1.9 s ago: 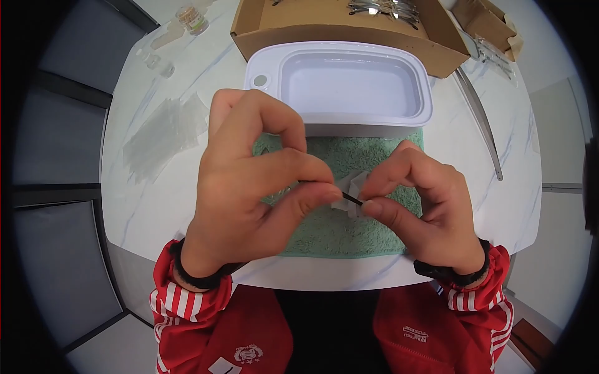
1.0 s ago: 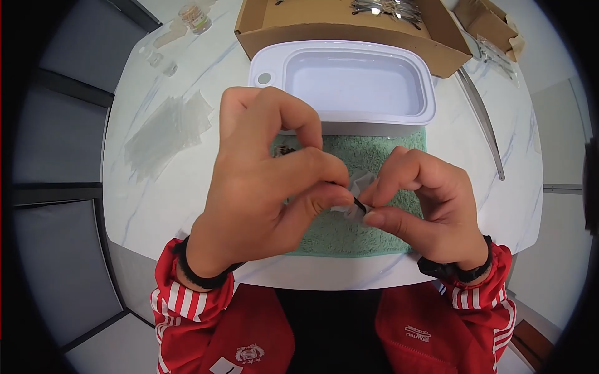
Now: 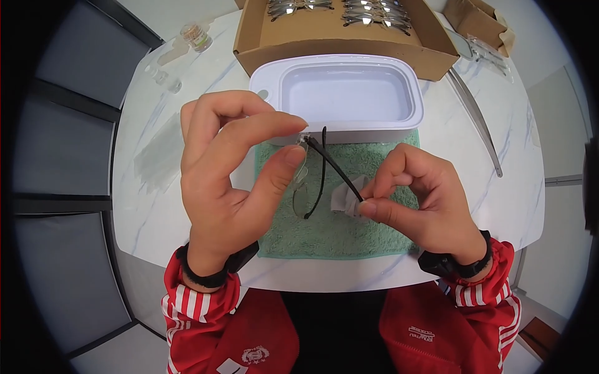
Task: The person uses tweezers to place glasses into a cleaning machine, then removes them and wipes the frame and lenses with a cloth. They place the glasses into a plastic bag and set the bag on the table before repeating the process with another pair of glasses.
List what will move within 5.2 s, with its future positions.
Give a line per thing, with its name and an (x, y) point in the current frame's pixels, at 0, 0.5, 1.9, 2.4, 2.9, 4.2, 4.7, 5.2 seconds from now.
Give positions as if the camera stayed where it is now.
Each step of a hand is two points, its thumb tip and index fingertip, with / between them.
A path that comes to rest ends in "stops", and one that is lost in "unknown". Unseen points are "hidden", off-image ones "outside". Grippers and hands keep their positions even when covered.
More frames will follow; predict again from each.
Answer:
eyeglasses with black temples: (316, 171) (347, 180) (323, 190) (328, 187) (312, 175) (338, 189) (329, 183) (325, 176)
light grey cleaning cloth: (350, 196) (351, 210) (435, 166) (343, 183) (357, 170) (361, 174) (360, 177) (366, 173)
left hand: (295, 151)/(290, 126) (334, 230)/(327, 224) (307, 183)/(303, 185) (312, 182)/(307, 185) (288, 158)/(288, 168) (322, 182)/(319, 186) (314, 175)/(310, 181) (291, 160)/(288, 173)
right hand: (368, 209)/(383, 196) (364, 221)/(379, 205) (509, 142)/(497, 113) (365, 185)/(360, 179) (372, 192)/(374, 188) (371, 197)/(384, 190) (374, 190)/(381, 183) (384, 172)/(393, 162)

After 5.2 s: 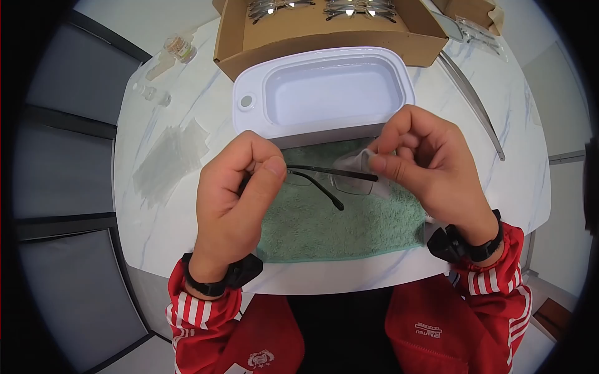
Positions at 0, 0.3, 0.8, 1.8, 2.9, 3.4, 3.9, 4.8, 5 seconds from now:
eyeglasses with black temples: (316, 178) (323, 188) (306, 180) (320, 184) (311, 178) (311, 173) (301, 181) (300, 198) (300, 199)
light grey cleaning cloth: (360, 170) (349, 170) (344, 177) (340, 186) (352, 171) (361, 173) (355, 169) (341, 175) (343, 170)
left hand: (278, 164)/(277, 178) (302, 181)/(299, 187) (284, 165)/(280, 170) (304, 179)/(300, 180) (294, 185)/(303, 167) (279, 177)/(275, 148) (249, 153)/(241, 130) (320, 207)/(321, 184) (322, 209)/(321, 187)
right hand: (380, 167)/(388, 155) (368, 180)/(371, 164) (363, 196)/(364, 180) (355, 197)/(351, 181) (366, 173)/(364, 157) (373, 164)/(371, 148) (373, 173)/(370, 157) (354, 200)/(353, 191) (353, 204)/(351, 191)

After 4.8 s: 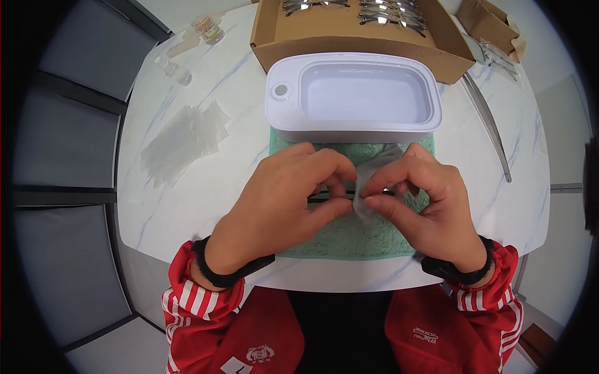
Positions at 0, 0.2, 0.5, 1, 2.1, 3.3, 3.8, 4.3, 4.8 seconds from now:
eyeglasses with black temples: (326, 195) (325, 196) (329, 192) (341, 178) (351, 188) (336, 172) (357, 180) (341, 175) (340, 175)
light grey cleaning cloth: (370, 178) (370, 173) (366, 173) (373, 173) (373, 170) (377, 172) (378, 171) (383, 175) (390, 179)
left hand: (342, 206)/(348, 184) (344, 208)/(348, 187) (336, 201)/(341, 189) (321, 179)/(322, 178) (337, 202)/(336, 198) (318, 171)/(315, 172) (344, 202)/(347, 194) (334, 180)/(322, 161) (324, 172)/(316, 163)
right hand: (378, 203)/(380, 195) (375, 207)/(376, 194) (381, 200)/(383, 184) (391, 195)/(398, 174) (376, 205)/(386, 191) (394, 195)/(399, 180) (380, 206)/(388, 193) (398, 201)/(406, 189) (407, 212)/(423, 193)

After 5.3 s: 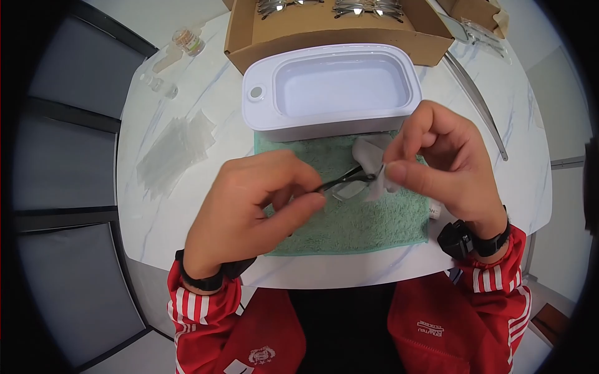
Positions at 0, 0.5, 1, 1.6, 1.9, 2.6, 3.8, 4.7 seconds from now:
eyeglasses with black temples: (332, 186) (300, 244) (285, 242) (331, 208) (342, 200) (332, 211) (339, 209) (358, 234)
light grey cleaning cloth: (373, 165) (386, 165) (391, 172) (388, 164) (370, 161) (360, 167) (355, 164) (358, 179)
left hand: (308, 204)/(312, 191) (259, 238)/(267, 213) (256, 257)/(234, 241) (314, 190)/(309, 184) (322, 196)/(324, 195) (307, 182)/(303, 180) (295, 158)/(293, 165) (337, 188)/(323, 192)
right hand: (392, 179)/(413, 160) (409, 147)/(422, 135) (408, 148)/(418, 137) (408, 138)/(416, 129) (392, 162)/(400, 150) (378, 206)/(376, 187) (375, 203)/(374, 183) (365, 205)/(373, 191)

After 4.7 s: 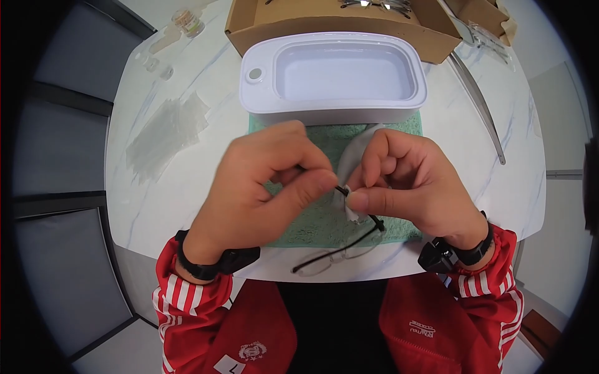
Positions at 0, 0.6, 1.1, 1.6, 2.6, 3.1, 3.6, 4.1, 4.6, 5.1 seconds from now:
eyeglasses with black temples: (348, 229) (343, 171) (349, 164) (357, 170) (334, 184) (322, 166) (320, 158) (336, 168) (330, 175) (311, 191)
light grey cleaning cloth: (352, 173) (385, 144) (373, 143) (369, 137) (356, 146) (372, 143) (374, 148) (366, 155) (360, 150) (346, 155)
left hand: (329, 181)/(315, 184) (259, 123)/(263, 139) (268, 134)/(268, 144) (295, 150)/(291, 154) (306, 180)/(300, 159) (286, 139)/(278, 164) (278, 122)/(277, 167) (309, 157)/(315, 162) (308, 155)/(318, 141) (306, 155)/(315, 164)
right hand: (357, 200)/(367, 186) (414, 138)/(430, 130) (396, 149)/(410, 136) (392, 150)/(405, 140) (384, 156)/(396, 143) (405, 134)/(417, 122) (401, 137)/(413, 125) (394, 158)/(401, 143) (376, 170)/(386, 155) (368, 169)/(367, 154)

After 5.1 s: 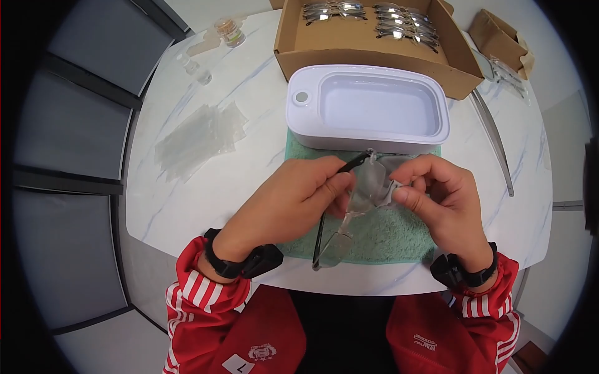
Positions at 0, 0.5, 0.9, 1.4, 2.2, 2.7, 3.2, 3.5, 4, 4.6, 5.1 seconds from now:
eyeglasses with black temples: (343, 210) (345, 219) (357, 223) (357, 221) (348, 215) (346, 222) (347, 227) (346, 215) (346, 222) (344, 212) (345, 214)
light grey cleaning cloth: (377, 181) (387, 185) (391, 175) (393, 174) (392, 188) (376, 197) (376, 200) (374, 197) (376, 199) stops
left hand: (342, 177)/(348, 186) (348, 191)/(345, 205) (361, 199)/(351, 207) (358, 197)/(351, 205) (357, 190)/(355, 200) (352, 190)/(348, 193) (350, 199)/(348, 199) (350, 186)/(346, 189) (350, 194)/(349, 196) (351, 179)/(350, 183) (351, 180)/(355, 182)
right hand: (395, 196)/(395, 182) (400, 193)/(404, 184) (389, 213)/(395, 203) (388, 209)/(397, 201) (408, 191)/(409, 183) (411, 211)/(416, 193) (416, 211)/(423, 190) (411, 214)/(418, 196) (422, 201)/(425, 186) (404, 217)/(414, 198) (398, 204)/(421, 188)

